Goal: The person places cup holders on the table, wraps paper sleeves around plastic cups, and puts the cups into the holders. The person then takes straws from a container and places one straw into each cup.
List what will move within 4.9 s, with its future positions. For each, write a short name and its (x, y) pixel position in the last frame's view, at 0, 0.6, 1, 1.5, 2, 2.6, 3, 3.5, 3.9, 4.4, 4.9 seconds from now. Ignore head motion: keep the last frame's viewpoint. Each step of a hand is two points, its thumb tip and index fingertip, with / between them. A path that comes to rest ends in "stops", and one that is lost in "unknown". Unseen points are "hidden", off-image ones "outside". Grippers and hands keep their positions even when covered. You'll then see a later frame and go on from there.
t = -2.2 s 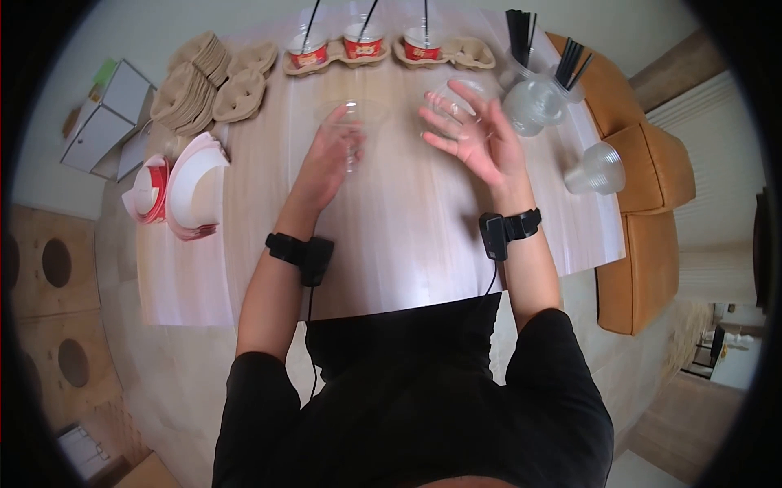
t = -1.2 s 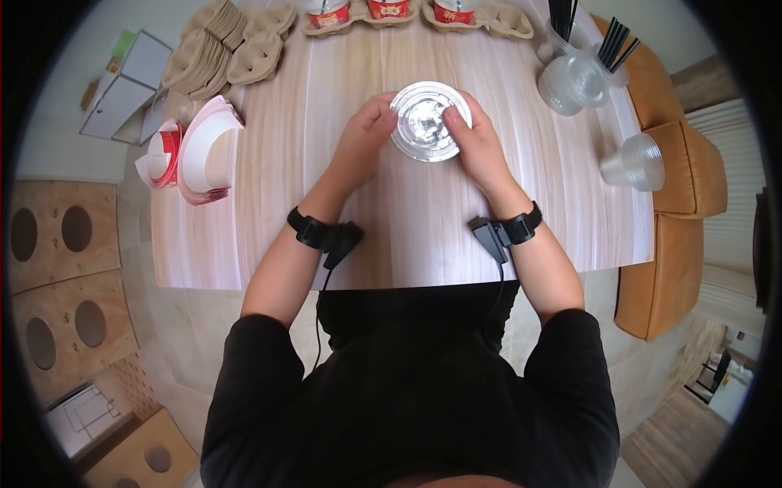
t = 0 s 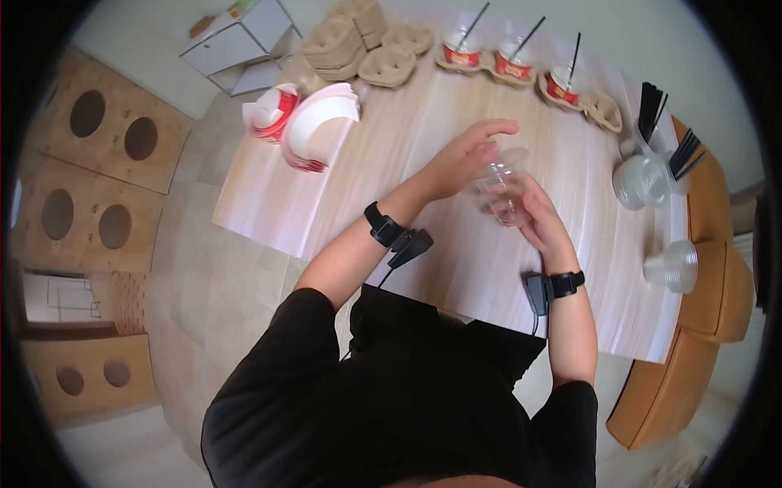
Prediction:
clear plastic cup: (503, 192) (504, 181) (506, 184) (496, 184) (527, 163) (506, 153) (507, 159) (514, 169) stops
clear plastic lid: (501, 171) (503, 159) (506, 165) (493, 178) (531, 134) (508, 129) (509, 137) (517, 145) stops
red paper sleeve: (315, 118) (314, 117) (309, 115) (457, 153) (532, 158) (505, 161) (507, 169) (513, 174) stops
left hand: (498, 144)/(511, 135) (300, 134)/(283, 128) (287, 121)/(276, 122) (446, 147)/(430, 155) (476, 145)/(491, 144) (496, 161)/(482, 122) (497, 168)/(496, 127) (503, 173)/(495, 127) (505, 177)/(493, 127) (509, 182)/(491, 127) (506, 174)/(485, 123)
right hand: (524, 192)/(500, 174) (521, 199)/(506, 164) (525, 208)/(505, 164) (513, 217)/(512, 158) (549, 177)/(527, 169) (525, 177)/(535, 151) (517, 185)/(532, 154) (516, 179)/(534, 161) (521, 174)/(534, 160) (523, 173)/(531, 163) (517, 177)/(534, 162)

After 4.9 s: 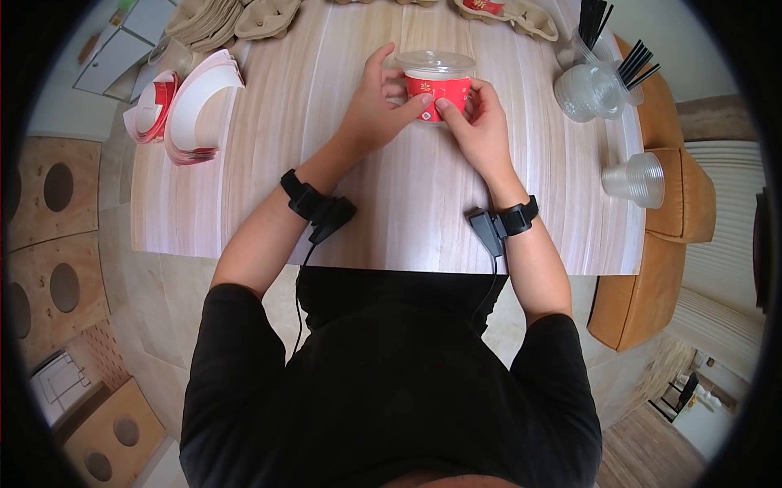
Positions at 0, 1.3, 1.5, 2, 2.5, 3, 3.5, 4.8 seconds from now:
clear plastic cup: (436, 89) (446, 82) (445, 82) (438, 80) (440, 81) (435, 86) (425, 105) (357, 57)
clear plastic lid: (435, 61) (446, 56) (445, 58) (437, 55) (440, 56) (440, 62) (441, 78) (351, 33)
red paper sleeve: (436, 98) (446, 94) (446, 96) (439, 97) (440, 96) (431, 100) (418, 114) (363, 66)
left hand: (424, 101)/(389, 48) (428, 100)/(419, 98) (423, 99)/(420, 98) (414, 99)/(414, 95) (416, 96)/(414, 95) (416, 92)/(402, 63) (400, 84)/(403, 61) (340, 47)/(343, 34)
right hand: (439, 103)/(458, 82) (440, 99)/(470, 81) (435, 103)/(470, 80) (441, 103)/(464, 79) (442, 101)/(469, 80) (443, 103)/(475, 63) (451, 107)/(451, 71) (558, 18)/(577, 4)

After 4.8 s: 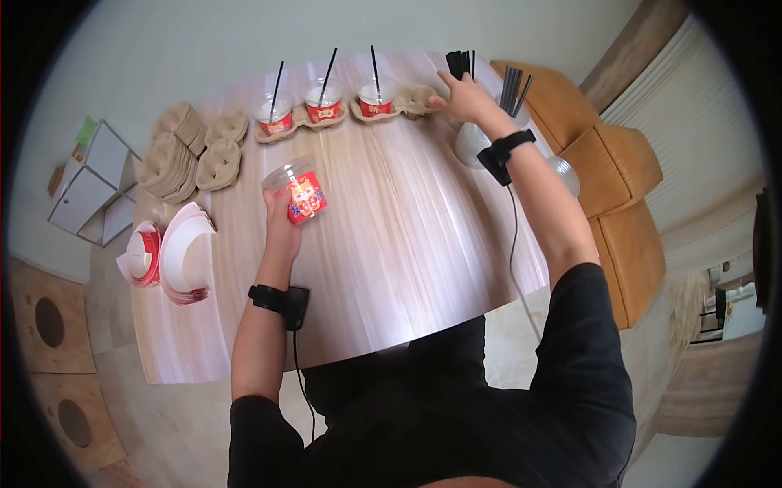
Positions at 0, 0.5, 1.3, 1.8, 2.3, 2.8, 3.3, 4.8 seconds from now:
clear plastic cup: (298, 192) (299, 190) (304, 194) (314, 197) (343, 212) (344, 216) (329, 201) (417, 94)
clear plastic lid: (288, 173) (288, 172) (295, 174) (305, 176) (346, 202) (341, 200) (326, 184) (417, 83)
red paper sleeve: (304, 198) (304, 195) (309, 199) (318, 204) (341, 222) (350, 230) (333, 211) (419, 100)
black straw: hidden hidden (454, 73) (465, 45) (377, 142) (343, 174) (321, 157) (429, 73)
left hand: (284, 187)/(282, 175) (287, 186)/(278, 173) (292, 187)/(285, 173) (309, 192)/(293, 172) (358, 236)/(347, 187) (355, 231)/(350, 184) (330, 200)/(305, 169) (312, 193)/(312, 177)
right hand: (432, 95)/(443, 72) (448, 99)/(460, 79) (443, 99)/(454, 86) (465, 48)/(468, 36) (382, 141)/(380, 114) (350, 185)/(353, 181) (338, 220)/(336, 170) (410, 107)/(435, 83)

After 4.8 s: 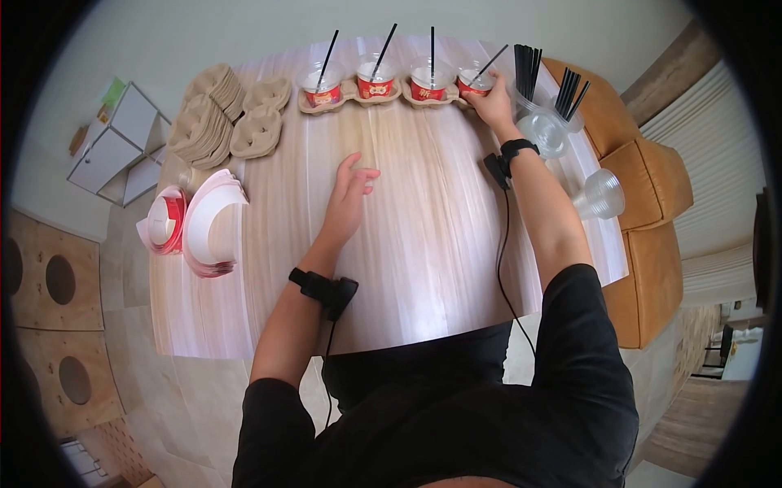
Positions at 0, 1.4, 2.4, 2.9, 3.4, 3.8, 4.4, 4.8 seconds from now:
cardboard cup holder: (260, 117) (264, 112) (266, 111) (268, 111) (267, 110) (265, 109) (255, 101) (239, 93)
left hand: (359, 172)/(359, 155) (278, 136)/(272, 139) (270, 113)/(262, 125) (282, 125)/(273, 137) (281, 122)/(276, 138) (271, 118)/(266, 128) (269, 122)/(256, 122) (260, 107)/(245, 112)
right hand: (465, 95)/(492, 74) (450, 179)/(439, 182) stops

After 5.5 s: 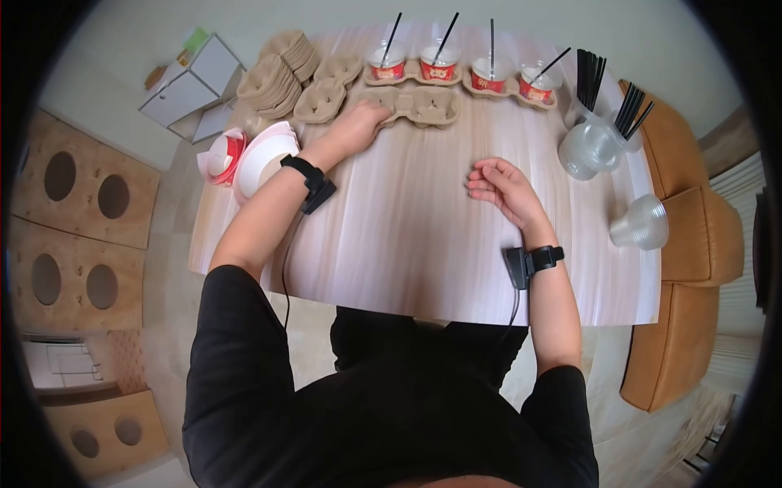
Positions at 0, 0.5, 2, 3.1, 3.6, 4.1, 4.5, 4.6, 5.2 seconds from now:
clear plastic cup: hidden (641, 222) (570, 187) (434, 176) (437, 174) (443, 165) (449, 169) (445, 171) (443, 188)
clear plastic lid: hidden hidden (597, 147) (586, 147) (589, 114) (457, 155) (453, 164) (448, 168) (441, 183)
left hand: (383, 122)/(387, 118) (337, 119)/(342, 105) (418, 162)/(434, 162) (417, 150)/(447, 172) (420, 159)/(444, 165) (432, 183)/(437, 149) (431, 170)/(433, 154) (428, 160)/(435, 157) (414, 154)/(431, 161)
right hand: (487, 168)/(476, 166) (485, 167)/(475, 166) (608, 196)/(602, 193) (592, 160)/(593, 157) (593, 134)/(601, 138) (483, 164)/(483, 163) (473, 178)/(476, 172) (466, 181)/(471, 172) (444, 212)/(448, 158)

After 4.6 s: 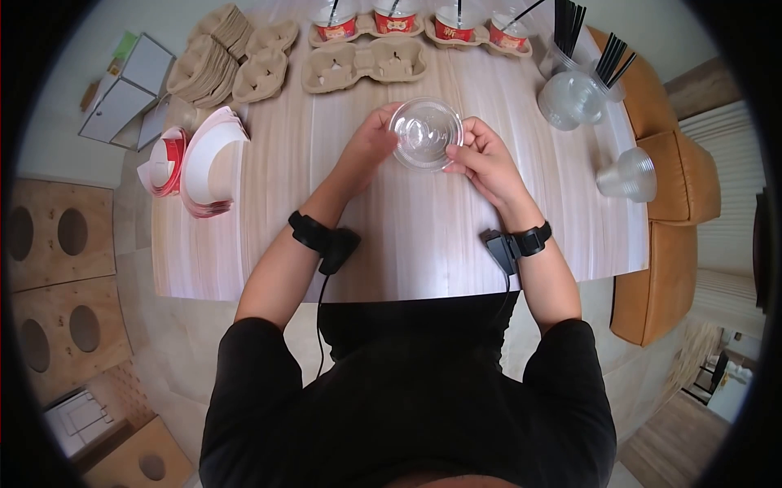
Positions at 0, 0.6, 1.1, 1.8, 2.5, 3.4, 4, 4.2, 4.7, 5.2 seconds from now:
clear plastic cup: (423, 135) (423, 156) (423, 171) (408, 169) (411, 178) (431, 129) (415, 130) (425, 132) stops
clear plastic lid: (426, 133) (422, 151) (402, 159) (398, 155) (402, 164) (432, 99) (408, 105) (421, 108) (423, 110) (426, 104)
red paper sleeve: (203, 157) (203, 157) (203, 157) (205, 150) (197, 137) (426, 144) (418, 141) (428, 143) (428, 145) (431, 139)
left hand: (402, 126)/(408, 121) (385, 122)/(406, 127) (402, 133)/(421, 119) (202, 163)/(191, 166) (174, 168)/(172, 175) (417, 142)/(398, 97) (412, 141)/(380, 94) (408, 132)/(385, 96) (418, 140)/(388, 103) (415, 140)/(403, 130)
right hand: (450, 147)/(455, 135) (430, 185)/(427, 121) (425, 181)/(412, 150) (431, 180)/(406, 140) (434, 196)/(404, 147) (455, 133)/(443, 119) (435, 158)/(441, 111) (434, 153)/(445, 115) (429, 151)/(447, 117) (434, 148)/(452, 117)

